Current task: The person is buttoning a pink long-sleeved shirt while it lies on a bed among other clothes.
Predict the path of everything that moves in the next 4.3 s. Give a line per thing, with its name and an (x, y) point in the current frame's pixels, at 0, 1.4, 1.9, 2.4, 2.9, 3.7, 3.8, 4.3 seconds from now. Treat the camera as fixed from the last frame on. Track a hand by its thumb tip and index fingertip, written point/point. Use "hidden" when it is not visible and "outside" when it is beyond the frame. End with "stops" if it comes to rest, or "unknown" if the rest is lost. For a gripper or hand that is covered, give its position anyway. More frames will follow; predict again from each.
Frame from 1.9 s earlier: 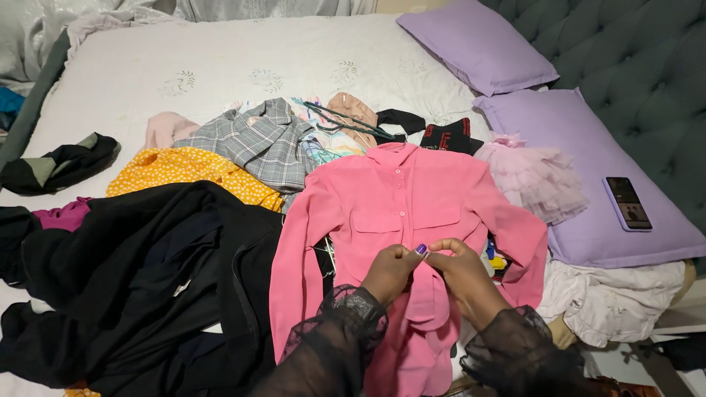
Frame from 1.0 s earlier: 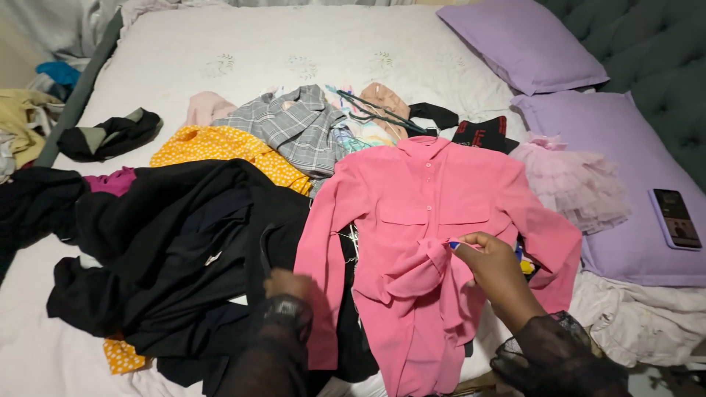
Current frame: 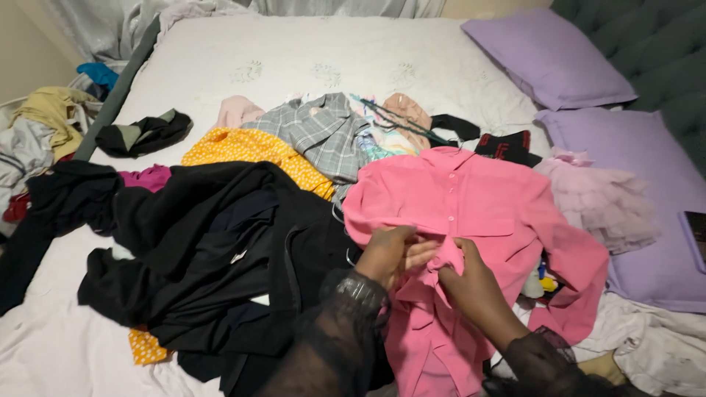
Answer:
left hand: (410, 228)/(417, 234) (445, 242)/(444, 245) (449, 247)/(444, 250) (445, 245)/(440, 240) (445, 224)/(439, 225) (477, 253)/(473, 253) (475, 252)/(470, 254) (453, 245)/(457, 242)
right hand: (442, 271)/(455, 241) (461, 255)/(459, 256) (462, 254)/(455, 257) (454, 254)/(450, 249) (462, 252)/(451, 246) (483, 256)/(493, 270) (483, 254)/(486, 260) (485, 239)/(474, 233)

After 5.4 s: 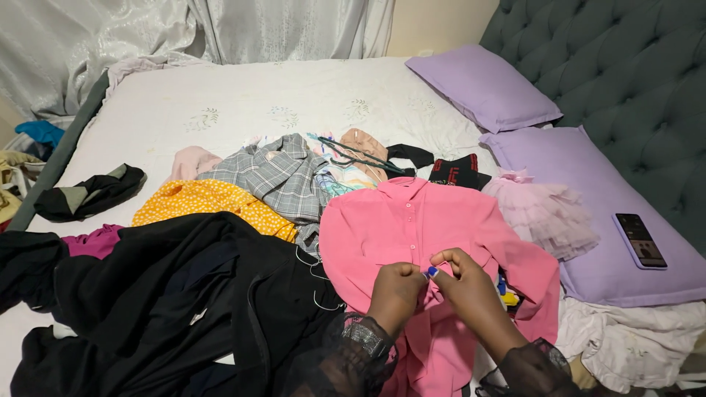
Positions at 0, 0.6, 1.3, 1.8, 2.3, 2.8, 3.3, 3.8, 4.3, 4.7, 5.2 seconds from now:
left hand: (426, 275)/(427, 290) (425, 274)/(428, 286) (425, 274)/(427, 277) (429, 276)/(420, 281) (434, 270)/(430, 266) (423, 303)/(427, 261) (410, 267)/(404, 286) (412, 262)/(412, 280) (421, 270)/(426, 267) (407, 264)/(407, 264) (415, 262)/(417, 264)
right hand: (433, 274)/(433, 266) (440, 284)/(437, 273) (441, 278)/(439, 273) (440, 276)/(439, 268) (447, 263)/(442, 249) (469, 267)/(456, 263) (461, 258)/(457, 253) (431, 283)/(431, 289) (441, 288)/(438, 286) (445, 286)/(446, 279) (432, 280)/(432, 281)

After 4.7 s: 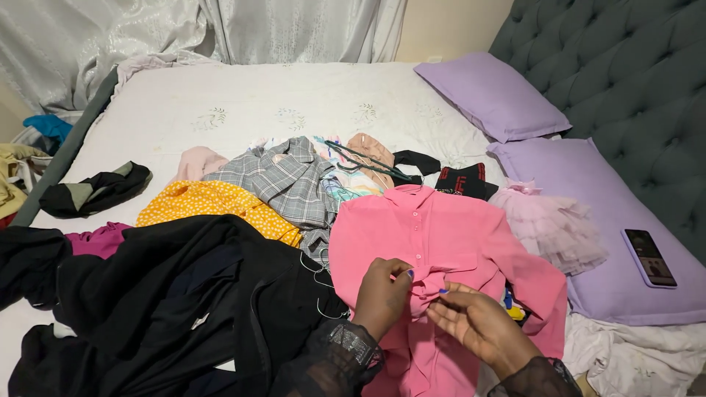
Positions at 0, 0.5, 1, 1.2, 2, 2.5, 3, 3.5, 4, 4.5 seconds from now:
left hand: (408, 273)/(408, 273) (417, 271)/(418, 273) (420, 273)/(421, 277) (421, 272)/(421, 278) (427, 277)/(431, 284) (421, 276)/(418, 283) (424, 274)/(427, 283) (426, 277)/(428, 287) stops
right hand: (446, 296)/(447, 289) (434, 291)/(434, 291) (436, 288)/(430, 285) (440, 282)/(431, 284) (438, 289)/(435, 294) (438, 287)/(432, 292) (448, 282)/(440, 283) (445, 282)/(440, 290) (442, 284)/(438, 286) (445, 285)/(438, 283)

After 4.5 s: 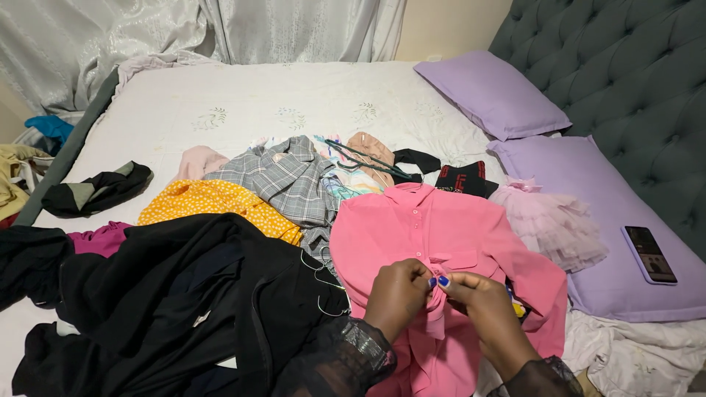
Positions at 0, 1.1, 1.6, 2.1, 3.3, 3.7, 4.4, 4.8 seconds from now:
pink long-sleeved shirt: (421, 278) (424, 280) (421, 274) (411, 285) (437, 273) (432, 275) (422, 283) (423, 278)
left hand: (428, 277)/(428, 281) (431, 272)/(429, 277) (420, 265)/(420, 286) (423, 270)/(416, 274) (519, 271)/(540, 277) (467, 250)/(478, 258) (442, 291)/(435, 279) (489, 321)/(476, 284)
right hand: (445, 283)/(438, 281) (443, 275)/(435, 280) (430, 277)/(430, 276) (512, 300)/(524, 302) (572, 285)/(548, 280) (504, 303)/(487, 292) (496, 300)/(483, 291) (505, 296)/(503, 289)

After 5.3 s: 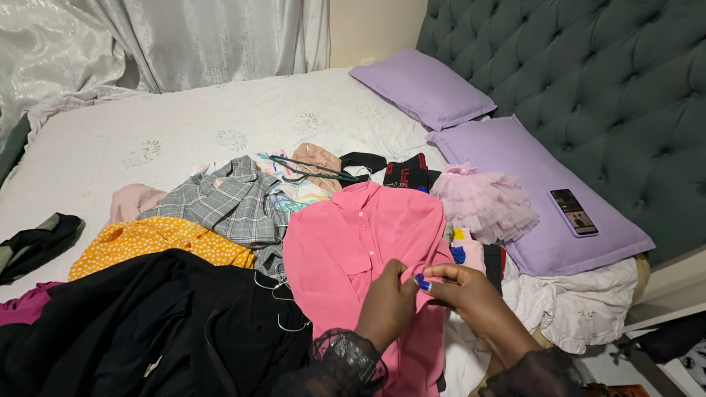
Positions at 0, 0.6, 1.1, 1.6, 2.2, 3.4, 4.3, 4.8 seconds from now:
left hand: (414, 276)/(406, 280) (392, 263)/(391, 271) (412, 273)/(419, 273) (419, 267)/(408, 260) (416, 280)/(413, 282) (405, 286)/(406, 293) (410, 303)/(420, 299) (419, 298)/(419, 277)
right hand: (428, 282)/(423, 276) (432, 279)/(424, 282) (430, 294)/(432, 275) (434, 278)/(430, 268) (432, 284)/(431, 282) (418, 299)/(415, 300) (422, 304)/(417, 290) (440, 291)/(436, 298)

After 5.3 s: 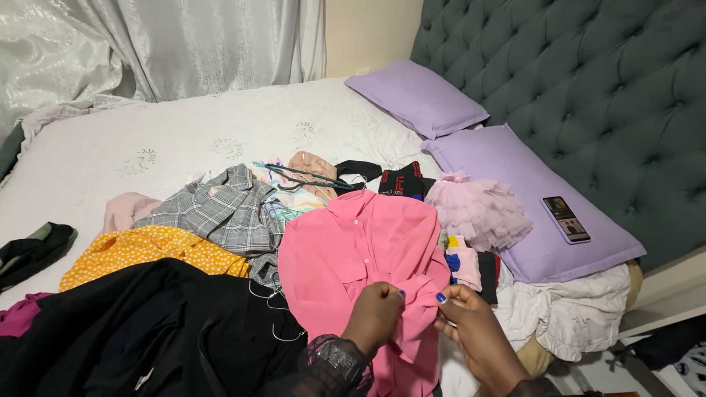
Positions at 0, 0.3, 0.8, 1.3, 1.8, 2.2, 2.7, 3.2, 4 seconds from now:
left hand: (400, 293)/(400, 306) (405, 287)/(411, 292) (408, 300)/(414, 292) (434, 324)/(433, 320) (414, 310)/(421, 320) (433, 350)/(429, 320) (380, 303)/(385, 301) (347, 240)/(350, 238) (351, 259)/(348, 265)
right hand: (442, 302)/(440, 299) (438, 301)/(435, 300) (439, 313)/(436, 289) (447, 307)/(440, 295) (440, 345)/(430, 299) (456, 305)/(435, 308) (455, 328)/(454, 331) (403, 227)/(411, 204) (418, 222)/(422, 215)

